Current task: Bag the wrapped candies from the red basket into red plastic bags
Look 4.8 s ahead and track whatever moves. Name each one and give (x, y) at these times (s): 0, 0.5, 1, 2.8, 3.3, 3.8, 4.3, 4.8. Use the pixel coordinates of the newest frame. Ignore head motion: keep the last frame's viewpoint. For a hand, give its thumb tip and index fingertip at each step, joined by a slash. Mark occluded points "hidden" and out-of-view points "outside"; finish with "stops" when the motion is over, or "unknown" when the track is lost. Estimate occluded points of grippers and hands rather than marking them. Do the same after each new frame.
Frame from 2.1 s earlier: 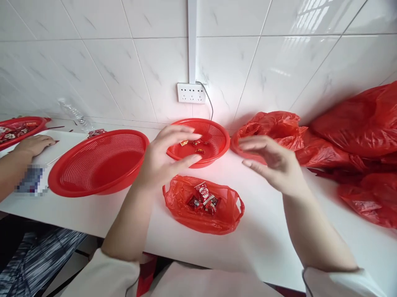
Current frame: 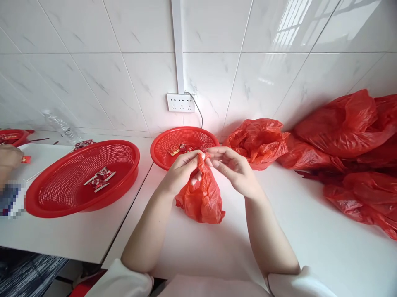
red plastic bag: (201, 196) (200, 189) (203, 185) (254, 208) (376, 170) (386, 174) stops
left hand: (205, 154)/(208, 168) (193, 149)/(213, 162) (206, 186)/(208, 165) unknown
right hand: (215, 160)/(209, 152) (221, 168)/(222, 170) (208, 160)/(196, 156) (266, 209)/(251, 198) outside (301, 147)/(299, 141) (250, 138)/(257, 129) (275, 121)/(286, 109)

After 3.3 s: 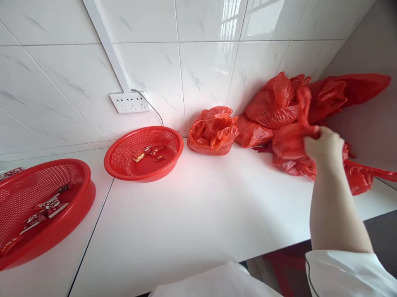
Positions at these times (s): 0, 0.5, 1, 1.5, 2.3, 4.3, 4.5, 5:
red plastic bag: hidden hidden hidden hidden (246, 112) (167, 213) (164, 211) (163, 213)
right hand: (307, 137)/(307, 138) (243, 132)/(241, 127) (207, 132)/(211, 122) (219, 112)/(226, 100) (272, 78)/(269, 88) (183, 206)/(177, 207) (178, 211)/(168, 203) (183, 210)/(169, 195)

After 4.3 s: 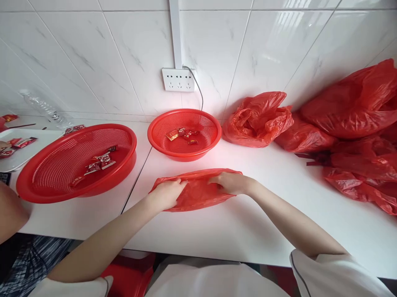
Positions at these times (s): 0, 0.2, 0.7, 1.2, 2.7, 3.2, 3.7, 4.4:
red plastic colander basket: (184, 134) (184, 134) (184, 134) (184, 134) (196, 121) (194, 121) (192, 119) (196, 121)
red and gold snack packet: (172, 135) (172, 135) (172, 135) (172, 135) (189, 147) (187, 147) (187, 146) (190, 150)
red patterned candy packet: hidden hidden hidden hidden (199, 153) (201, 143) (205, 143) (202, 180)
left hand: (174, 199)/(188, 184) (177, 203)/(198, 187) (181, 193)/(189, 174) (181, 186)/(185, 177) (185, 167)/(189, 161) stops
right hand: (214, 188)/(208, 187) (209, 191)/(200, 181) (212, 191)/(199, 174) (211, 199)/(199, 171) (203, 159)/(197, 149) (206, 142)/(202, 145) (206, 144)/(202, 145) (201, 162)/(196, 160)

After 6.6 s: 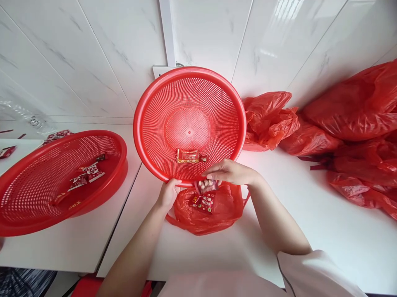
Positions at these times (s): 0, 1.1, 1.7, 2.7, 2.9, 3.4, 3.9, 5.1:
red plastic colander basket: (190, 126) (192, 127) (195, 129) (192, 129) (189, 129) (177, 130) (202, 97) outside
red and gold snack packet: (188, 156) (187, 158) (190, 160) (204, 157) (207, 163) (203, 194) stops
red peanut candy packet: (207, 185) (207, 200) (207, 200) (207, 200) (207, 200) hidden hidden hidden
small red wrapped candy: (203, 158) (212, 151) (232, 208) (232, 208) (232, 208) (232, 208) (232, 208) hidden
left hand: (182, 180)/(188, 175) (183, 180)/(187, 169) (186, 182)/(193, 172) (184, 181)/(192, 176) (182, 180)/(188, 175) (172, 174)/(177, 172) (130, 172)/(107, 170) unknown
right hand: (208, 173)/(203, 175) (222, 140)/(205, 148) (203, 165)/(196, 160) (208, 154)/(207, 161) (209, 161)/(212, 168) (217, 171)/(208, 157) (237, 151)/(247, 135) (147, 226)/(145, 203)

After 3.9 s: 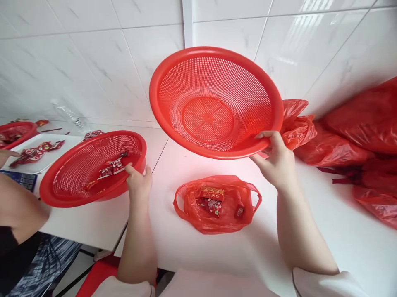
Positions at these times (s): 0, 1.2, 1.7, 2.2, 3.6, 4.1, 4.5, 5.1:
red plastic colander basket: (94, 168) hidden (193, 142) stops
red plastic colander basket: (215, 103) (72, 227) (94, 174) (94, 164) stops
red plastic bag: (216, 204) (216, 204) (216, 204) (215, 208) (219, 200) (220, 188) (222, 196) (242, 160)
right hand: (246, 152)/(256, 138) (162, 209)/(161, 190) (133, 187)/(137, 171) (188, 223)/(177, 211) (237, 164)/(235, 159) (247, 158)/(232, 152) (232, 163)/(225, 160) (304, 130)/(300, 128)

